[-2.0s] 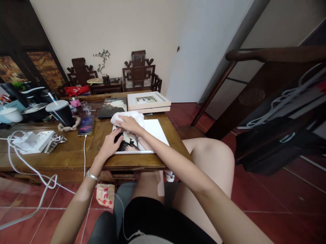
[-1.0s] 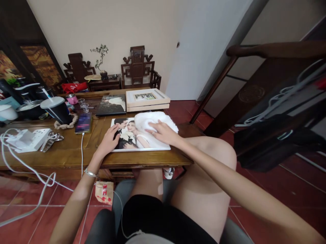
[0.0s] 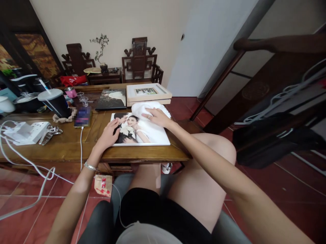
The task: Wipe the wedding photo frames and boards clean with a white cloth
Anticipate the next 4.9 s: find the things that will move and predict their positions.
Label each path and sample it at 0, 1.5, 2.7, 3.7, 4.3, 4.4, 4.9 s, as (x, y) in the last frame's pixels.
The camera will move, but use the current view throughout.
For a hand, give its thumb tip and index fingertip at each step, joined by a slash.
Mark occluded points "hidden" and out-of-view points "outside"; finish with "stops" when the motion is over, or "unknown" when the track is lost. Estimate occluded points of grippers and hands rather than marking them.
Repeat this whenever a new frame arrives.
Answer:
white fluffy cloth: (150, 111) (152, 133) (142, 113) (136, 111) (146, 137) (143, 127) (133, 134)
left hand: (120, 128)/(122, 121) (120, 129)/(122, 120) (120, 129)/(122, 121) (119, 129)/(121, 121) (119, 129)/(121, 120) (119, 128)/(121, 121) (112, 121)/(117, 116)
right hand: (142, 115)/(146, 119) (151, 144)/(151, 149) (133, 117)/(133, 122) (131, 121)/(128, 122) (143, 153)/(132, 149) (140, 141)/(129, 138) (133, 153)/(123, 154)

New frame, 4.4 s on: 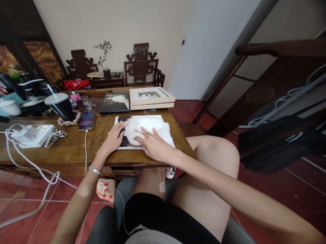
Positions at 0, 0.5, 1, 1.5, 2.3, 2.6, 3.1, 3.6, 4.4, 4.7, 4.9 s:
white fluffy cloth: (148, 130) (138, 137) (138, 115) (153, 113) (149, 114) (153, 127) (148, 116) (154, 134) (160, 123) (167, 141) (161, 124)
left hand: (123, 131)/(125, 124) (117, 124)/(121, 120) (126, 132)/(129, 127) stops
right hand: (145, 145)/(134, 141) (138, 157)/(128, 157) (130, 124)/(125, 125) (148, 123)/(141, 120) (145, 125)/(138, 122) (152, 141)/(143, 140) (146, 125)/(139, 126) (155, 150)/(144, 149) (161, 137)/(152, 137) (174, 158)/(161, 159) (163, 133)/(155, 136)

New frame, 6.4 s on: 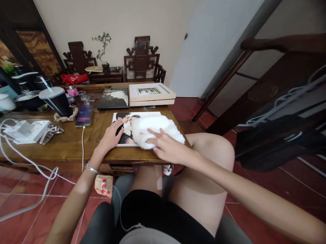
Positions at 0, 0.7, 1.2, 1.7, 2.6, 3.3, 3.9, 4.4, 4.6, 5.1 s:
white fluffy cloth: (155, 131) (141, 110) (144, 126) (142, 118) (141, 135) (128, 111) (158, 126) (156, 112) (155, 111) (159, 120)
left hand: (124, 129)/(126, 122) (122, 128)/(125, 121) (121, 129)/(125, 121) (121, 129)/(125, 121) (119, 124)/(121, 117) (124, 129)/(127, 126) stops
right hand: (156, 148)/(145, 147) (136, 123)/(131, 123) (143, 139)/(134, 139) (139, 134)/(132, 133) (143, 150)/(132, 151) (123, 120)/(117, 118) (158, 143)/(148, 142) (156, 117)/(146, 115) (155, 118)/(146, 118) (161, 128)/(155, 132)

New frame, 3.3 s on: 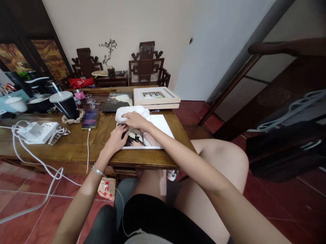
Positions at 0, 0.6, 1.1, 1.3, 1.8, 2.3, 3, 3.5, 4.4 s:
white fluffy cloth: (132, 114) (162, 130) (160, 115) (159, 114) (163, 123) (160, 122) (158, 113) (164, 134) (161, 131)
left hand: (128, 132)/(131, 129) (128, 132)/(130, 126) (128, 132)/(130, 125) (129, 132)/(132, 126) (128, 132)/(131, 127) (127, 132)/(128, 123) (127, 132)/(129, 124) (129, 132)/(128, 126) (128, 129)/(126, 122)
right hand: (127, 123)/(122, 120) (162, 147)/(152, 146) (160, 120)/(150, 119) (159, 122)/(150, 122) (166, 132)/(159, 136) (161, 137)/(153, 137) (157, 119)/(149, 119) (171, 148)/(161, 150) (163, 143)/(154, 145)

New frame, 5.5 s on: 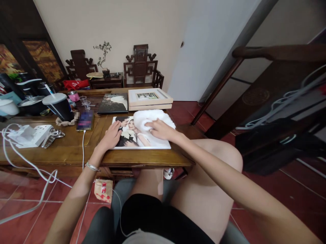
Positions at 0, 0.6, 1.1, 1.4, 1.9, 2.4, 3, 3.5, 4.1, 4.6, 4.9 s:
white fluffy cloth: (153, 121) (158, 141) (144, 115) (149, 141) (137, 114) (156, 132) (135, 135) (131, 114) (155, 121) (154, 123) (151, 115)
left hand: (121, 130)/(122, 123) (122, 130)/(121, 123) (121, 130)/(122, 122) (121, 130)/(122, 123) (120, 130)/(121, 123) (121, 131)/(122, 123) (115, 122)/(120, 120) (121, 131)/(125, 126) stops
right hand: (153, 129)/(144, 130) (159, 159)/(149, 159) (139, 127)/(134, 125) (148, 159)/(137, 158) (132, 124)/(126, 123) (158, 144)/(148, 145) (138, 150)/(127, 150) (125, 120)/(119, 121) (155, 135)/(147, 133) (154, 130)/(146, 131) (148, 125)/(141, 124)

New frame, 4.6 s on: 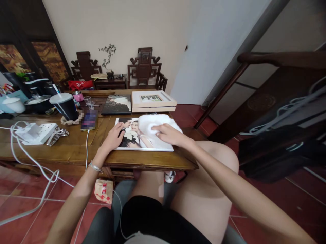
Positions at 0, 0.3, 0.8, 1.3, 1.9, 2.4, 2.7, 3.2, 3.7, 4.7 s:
white fluffy cloth: (158, 125) (155, 117) (155, 137) (144, 123) (157, 118) (135, 134) (135, 130) (206, 109) (185, 119) (163, 129)
white wedding photo board with gold stand: (143, 135) (143, 135) (141, 134) (142, 136) (143, 135) (143, 134) (145, 133) (160, 102) (144, 126) (140, 134)
left hand: (124, 131)/(126, 125) (123, 131)/(125, 124) (124, 131)/(125, 124) (123, 130)/(125, 124) (123, 129)/(126, 124) (102, 117)/(106, 110) (96, 109)/(102, 100) (125, 127)/(127, 127) (118, 119)/(121, 124) (126, 131)/(122, 126)
right hand: (158, 132)/(150, 133) (152, 127)/(145, 126) (157, 150)/(147, 151) (141, 138)/(134, 135) (149, 127)/(143, 126) (129, 159)/(124, 152) (131, 145)/(121, 143) (188, 99)/(193, 94) unknown

